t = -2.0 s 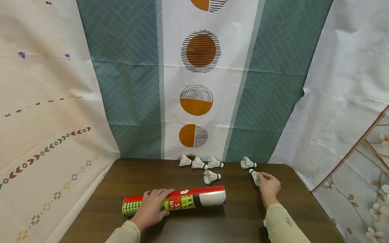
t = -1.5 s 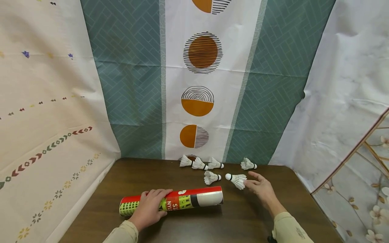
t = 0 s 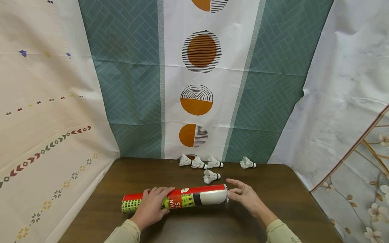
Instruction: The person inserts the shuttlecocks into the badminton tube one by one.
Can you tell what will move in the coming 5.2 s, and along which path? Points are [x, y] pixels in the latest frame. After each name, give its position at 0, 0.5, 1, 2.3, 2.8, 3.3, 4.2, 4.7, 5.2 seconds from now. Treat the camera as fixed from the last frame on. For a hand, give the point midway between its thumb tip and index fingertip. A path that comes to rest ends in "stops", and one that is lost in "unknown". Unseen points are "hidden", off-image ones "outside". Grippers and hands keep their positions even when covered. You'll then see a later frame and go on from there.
red and green shuttlecock tube: [174, 199] [174, 199] [173, 200] [170, 205] [170, 206] [170, 205] [171, 203] [175, 202] [175, 202]
white shuttlecock: [247, 163] [247, 163] [247, 163] [252, 166] [262, 175] [244, 178] [231, 192] [228, 198] [227, 198]
left hand: [171, 201] [170, 201] [170, 202] [166, 207] [166, 207] [166, 206] [167, 204] [171, 204] [170, 205]
right hand: [225, 187] [223, 188] [222, 189] [256, 169] [268, 171] [251, 175] [235, 187] [225, 195] [225, 197]

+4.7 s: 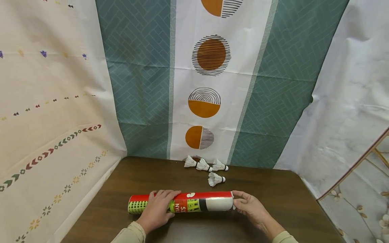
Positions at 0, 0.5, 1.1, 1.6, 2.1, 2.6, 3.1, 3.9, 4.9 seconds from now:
white shuttlecock: [216, 180] [216, 180] [216, 180] [216, 180] [215, 179] [228, 182] [241, 189] [235, 200] hidden
right hand: [230, 197] [231, 200] [230, 197] [234, 186] [219, 170] [232, 173] [243, 185] [233, 194] [230, 197]

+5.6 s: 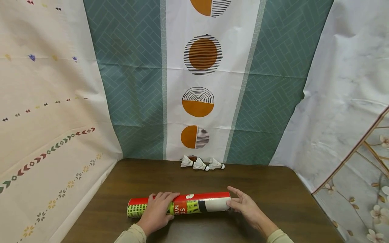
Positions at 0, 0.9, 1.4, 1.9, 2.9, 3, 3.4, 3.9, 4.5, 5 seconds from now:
white shuttlecock: [216, 164] [216, 164] [214, 164] [224, 167] [238, 184] [237, 187] [233, 193] hidden hidden hidden
right hand: [226, 195] [220, 171] [211, 168] [224, 171] [244, 179] [243, 181] [230, 188] [225, 191] [224, 193] [230, 186]

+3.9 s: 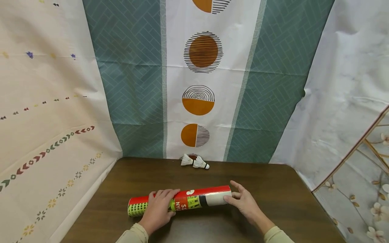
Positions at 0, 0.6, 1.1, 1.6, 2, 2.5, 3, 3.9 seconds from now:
red and green shuttlecock tube: [180, 201] [179, 202] [177, 203] [179, 205] [183, 209] [183, 211] stops
white shuttlecock: [201, 163] [201, 163] [201, 163] [201, 163] [201, 163] [198, 162] [197, 163] [224, 176]
left hand: [176, 203] [176, 204] [174, 205] [175, 207] [178, 210] [177, 212] stops
right hand: [226, 190] [224, 191] [230, 185] [228, 168] [210, 165] [199, 160] [196, 162] [223, 175]

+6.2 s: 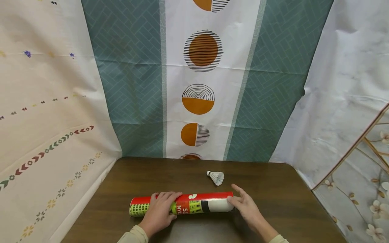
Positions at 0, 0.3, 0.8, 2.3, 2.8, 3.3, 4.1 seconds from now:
white shuttlecock: [216, 178] [216, 178] [216, 177] [235, 191] hidden hidden hidden
right hand: [229, 191] [234, 184] [221, 174] [237, 189] [230, 191] [229, 191] [235, 185]

